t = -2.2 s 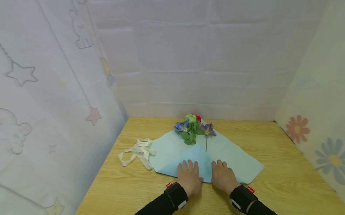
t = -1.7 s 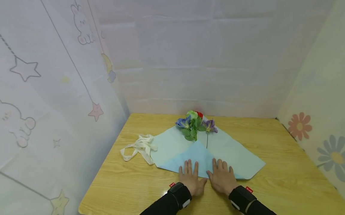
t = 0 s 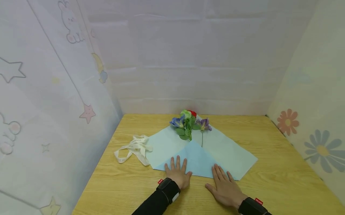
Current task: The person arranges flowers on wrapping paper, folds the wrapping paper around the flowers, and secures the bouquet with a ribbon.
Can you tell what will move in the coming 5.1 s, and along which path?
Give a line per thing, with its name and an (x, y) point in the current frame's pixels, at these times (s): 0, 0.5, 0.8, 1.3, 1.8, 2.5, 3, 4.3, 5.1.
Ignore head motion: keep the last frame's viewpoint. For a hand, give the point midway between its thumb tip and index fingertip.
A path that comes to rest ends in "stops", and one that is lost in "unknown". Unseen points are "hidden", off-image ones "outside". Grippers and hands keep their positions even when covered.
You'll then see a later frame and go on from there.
light blue wrapping paper: (199, 153) (199, 153) (199, 152) (200, 151) (200, 151) (202, 150) (205, 149) stops
right hand: (213, 177) (216, 174) (201, 168) (202, 169) (201, 169) (201, 170) (201, 170) (206, 166) (203, 164)

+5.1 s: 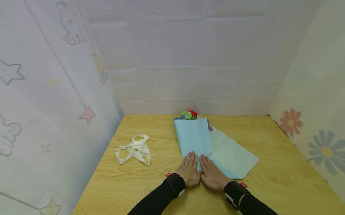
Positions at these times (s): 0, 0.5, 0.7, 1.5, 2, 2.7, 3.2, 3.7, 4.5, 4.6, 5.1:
left hand: (203, 163) (190, 154) (188, 149) (179, 131) (196, 158) (201, 167) unknown
right hand: (204, 165) (201, 167) (201, 167) (201, 168) (201, 167) (203, 166) (223, 166) (236, 168) (242, 157) (245, 154) (229, 157)

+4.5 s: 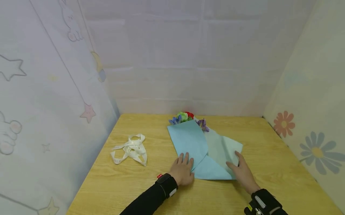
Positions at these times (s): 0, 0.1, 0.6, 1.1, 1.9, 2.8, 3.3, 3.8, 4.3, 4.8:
light blue wrapping paper: (204, 149) (204, 149) (204, 148) (192, 144) (187, 147) (186, 146) (184, 147) (182, 148) stops
left hand: (197, 166) (199, 165) (201, 164) (201, 166) (198, 167) (195, 166) (183, 164) (188, 165) (194, 168) (193, 170)
right hand: (237, 156) (239, 154) (224, 157) (201, 146) (186, 156) (191, 155) (190, 159) (190, 160) (193, 159) (194, 154)

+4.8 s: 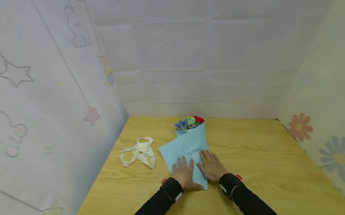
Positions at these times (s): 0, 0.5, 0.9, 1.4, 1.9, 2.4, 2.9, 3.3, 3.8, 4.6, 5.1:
light blue wrapping paper: (190, 152) (189, 153) (190, 154) (191, 155) (191, 156) (191, 154) (191, 154) (192, 154) (197, 153) (225, 154) (242, 155)
bunch of artificial flowers: (190, 122) (190, 122) (190, 122) (190, 122) (190, 122) (190, 122) (190, 122) (190, 122) (194, 125) (223, 125) (241, 125)
left hand: (201, 174) (202, 174) (201, 175) (202, 175) (202, 176) (200, 175) (193, 163) (188, 149) (194, 158) (221, 168) (221, 167)
right hand: (203, 158) (201, 145) (206, 140) (208, 135) (207, 141) (200, 164) (195, 163) (194, 165) (200, 166) (228, 166) (248, 167)

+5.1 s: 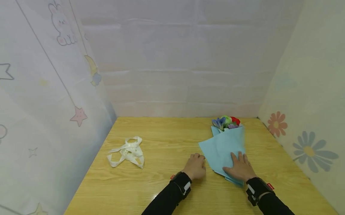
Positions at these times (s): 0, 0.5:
light blue wrapping paper: (227, 151) (238, 150)
bunch of artificial flowers: (226, 122) (236, 122)
left hand: (208, 163) (180, 158)
right hand: (232, 161) (246, 161)

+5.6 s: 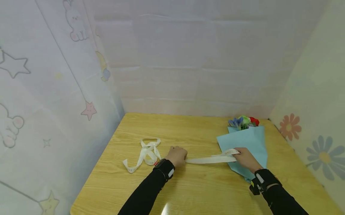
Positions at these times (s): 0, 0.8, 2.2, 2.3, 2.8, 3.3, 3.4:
cream ribbon: (187, 161) (176, 155) (182, 152) (182, 154) (185, 158) stops
left hand: (188, 162) (167, 155) unknown
right hand: (235, 154) (251, 151) (273, 156) (273, 156) (282, 163) (277, 154) unknown

